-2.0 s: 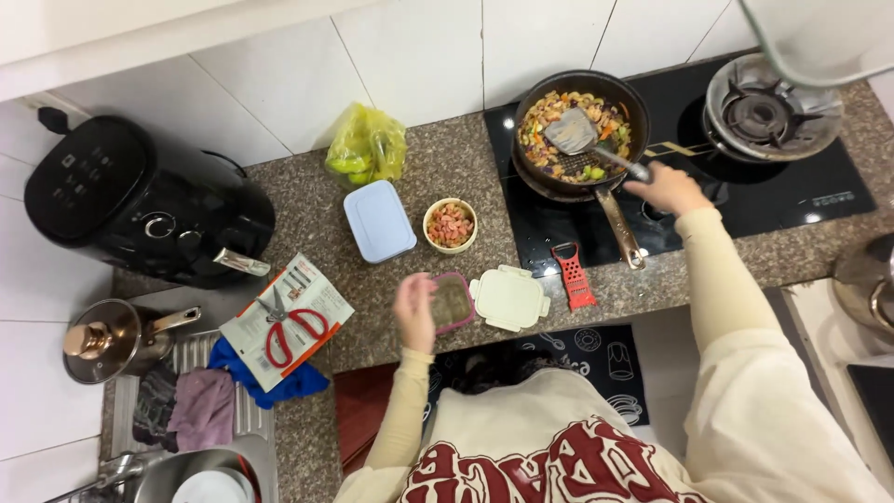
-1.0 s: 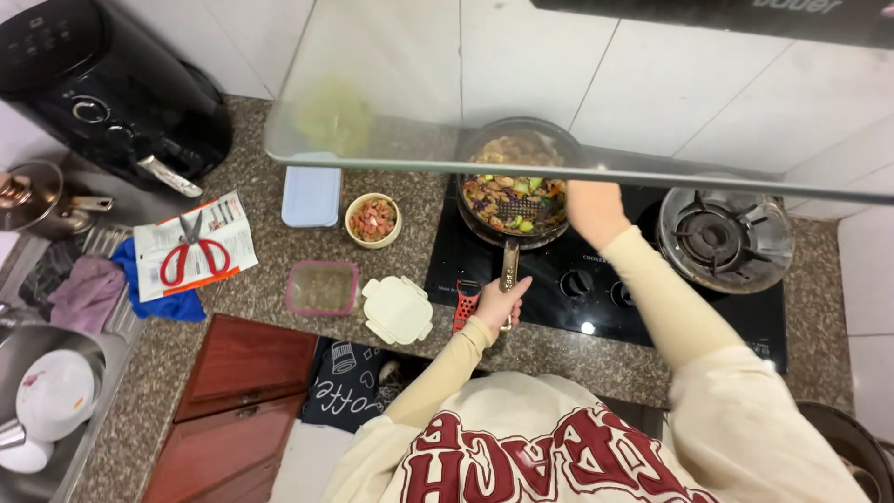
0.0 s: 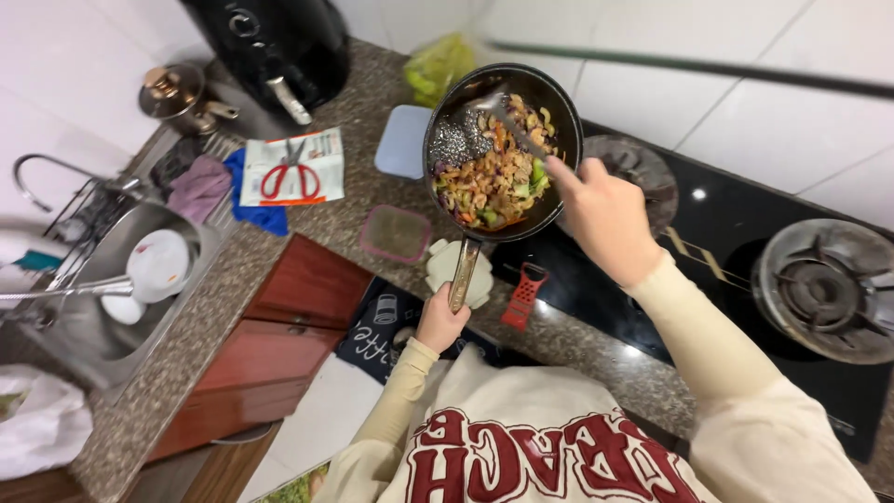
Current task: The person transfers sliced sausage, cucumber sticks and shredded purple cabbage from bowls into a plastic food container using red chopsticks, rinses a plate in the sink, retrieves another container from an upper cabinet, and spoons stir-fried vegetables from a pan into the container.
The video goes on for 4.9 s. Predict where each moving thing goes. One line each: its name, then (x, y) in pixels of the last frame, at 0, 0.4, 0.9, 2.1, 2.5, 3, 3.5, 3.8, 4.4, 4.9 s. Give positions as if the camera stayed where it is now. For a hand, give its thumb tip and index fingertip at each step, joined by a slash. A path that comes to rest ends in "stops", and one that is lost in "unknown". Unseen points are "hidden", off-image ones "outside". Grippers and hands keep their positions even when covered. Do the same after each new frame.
black frying pan: (503, 151) (372, 173) (293, 191) (300, 195) (317, 203) (311, 195) (311, 195) (305, 193) (310, 202) (305, 204)
metal spatula: (520, 136) (357, 174) (293, 151) (304, 209) (311, 236) (314, 244) (304, 236) (307, 240) (310, 243) (347, 262)
left hand: (465, 302)/(459, 297) (367, 313)/(363, 305) (268, 318)/(266, 315) (247, 317)/(246, 314) (233, 312)/(236, 305) (222, 303)/(223, 300) (226, 305)/(227, 301) stops
right hand: (566, 199)/(546, 166) (418, 200)/(387, 177) (329, 153)/(336, 150) (338, 230)/(343, 232) (328, 265)/(332, 272) (324, 281)/(331, 282) (313, 275)/(317, 274) (316, 280)/(322, 278) (317, 284)/(324, 280) (351, 309)/(359, 304)

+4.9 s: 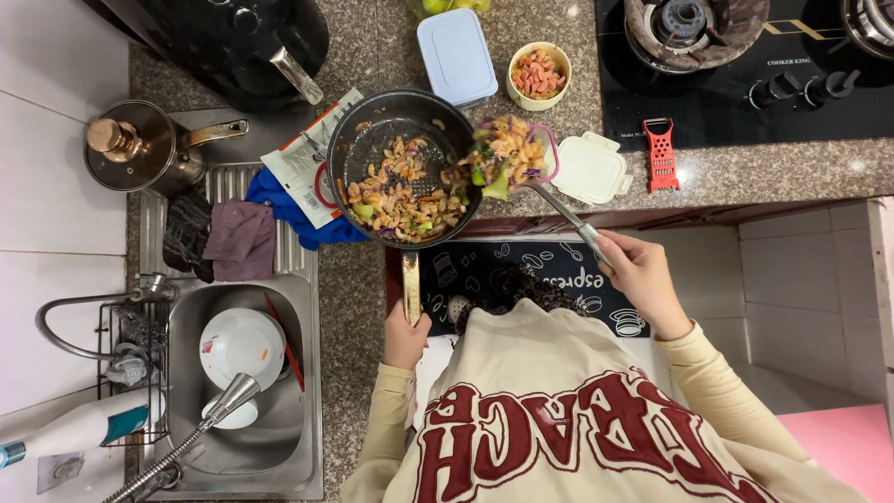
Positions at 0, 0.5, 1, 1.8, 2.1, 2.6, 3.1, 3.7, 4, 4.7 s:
black frying pan: (405, 169) (408, 171) (408, 170) (402, 164) (405, 143) (446, 119) (447, 116) (453, 123) (454, 134) (459, 125)
metal spatula: (548, 198) (565, 194) (560, 128) (557, 120) (606, 99) (489, 146) (468, 188) (585, 93) (550, 148) (553, 133)
left hand: (426, 314)/(421, 312) (424, 314)/(420, 313) (427, 313)/(423, 312) (430, 310)/(427, 308) (431, 298)/(424, 296) (443, 283)/(436, 273) (441, 288)/(434, 280) (450, 299)/(442, 294) (461, 308)/(455, 307) (459, 295)/(452, 293)
right hand: (601, 241)/(590, 234) (615, 219)/(602, 224) (577, 110)/(580, 105) (568, 84)/(572, 100) (633, 67)/(634, 79) (555, 217)/(527, 197) (573, 241)/(538, 235) (646, 46)/(635, 56) (616, 108)/(603, 118) (653, 95)/(638, 109)

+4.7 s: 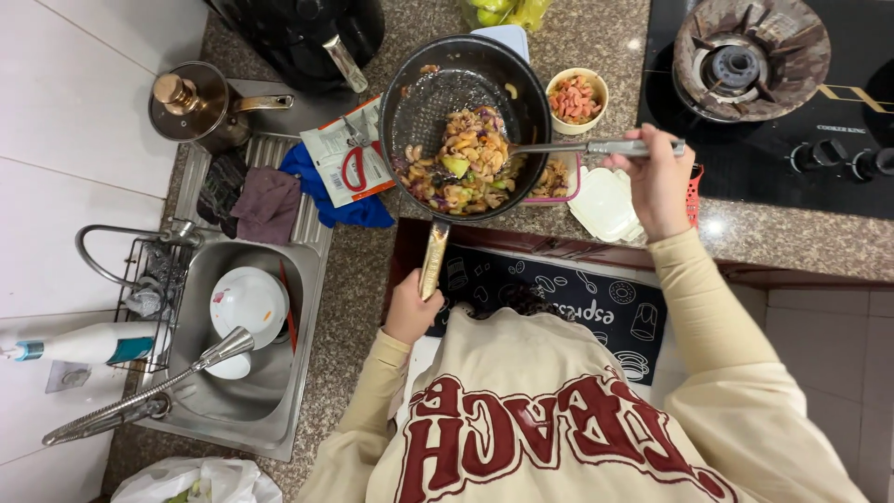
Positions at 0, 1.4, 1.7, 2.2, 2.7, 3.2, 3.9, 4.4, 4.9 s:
black frying pan: (465, 129) (462, 114) (461, 113) (447, 108) (435, 103) (468, 88) (486, 98) (476, 117) (476, 112)
metal spatula: (552, 148) (641, 72) (626, 84) (603, 136) (626, 129) (493, 114) (595, 47) (536, 140) (548, 101)
left hand: (440, 290)/(434, 287) (464, 265)/(456, 263) (462, 266)/(455, 265) (453, 266)/(447, 264) (441, 265)/(433, 258) (449, 257)/(442, 246) (458, 271)/(451, 265) (466, 282)/(460, 279) (466, 280)/(460, 277)
right hand: (650, 126)/(634, 137) outside/(684, 10) (658, 40)/(647, 48) (627, 152)/(623, 144) (658, 148)/(656, 144) (581, 175)/(559, 167) outside/(636, 1) (603, 97)/(593, 103) (631, 56)/(620, 61)

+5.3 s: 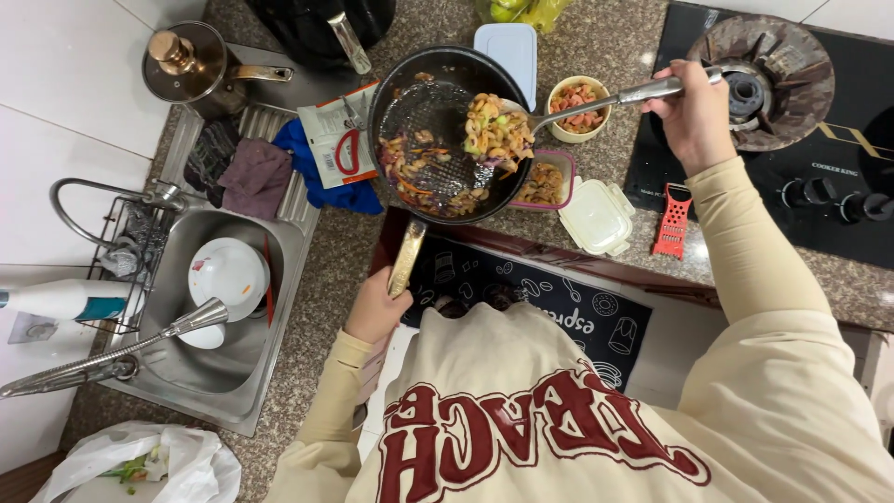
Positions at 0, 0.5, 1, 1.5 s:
black frying pan: (450, 136) (421, 140) (425, 141) (427, 136)
metal spatula: (581, 109) (603, 139) (594, 160) (575, 188)
right hand: (681, 62)/(665, 73) (695, 87)/(677, 99) (652, 119)/(642, 131) (605, 199)/(604, 192)

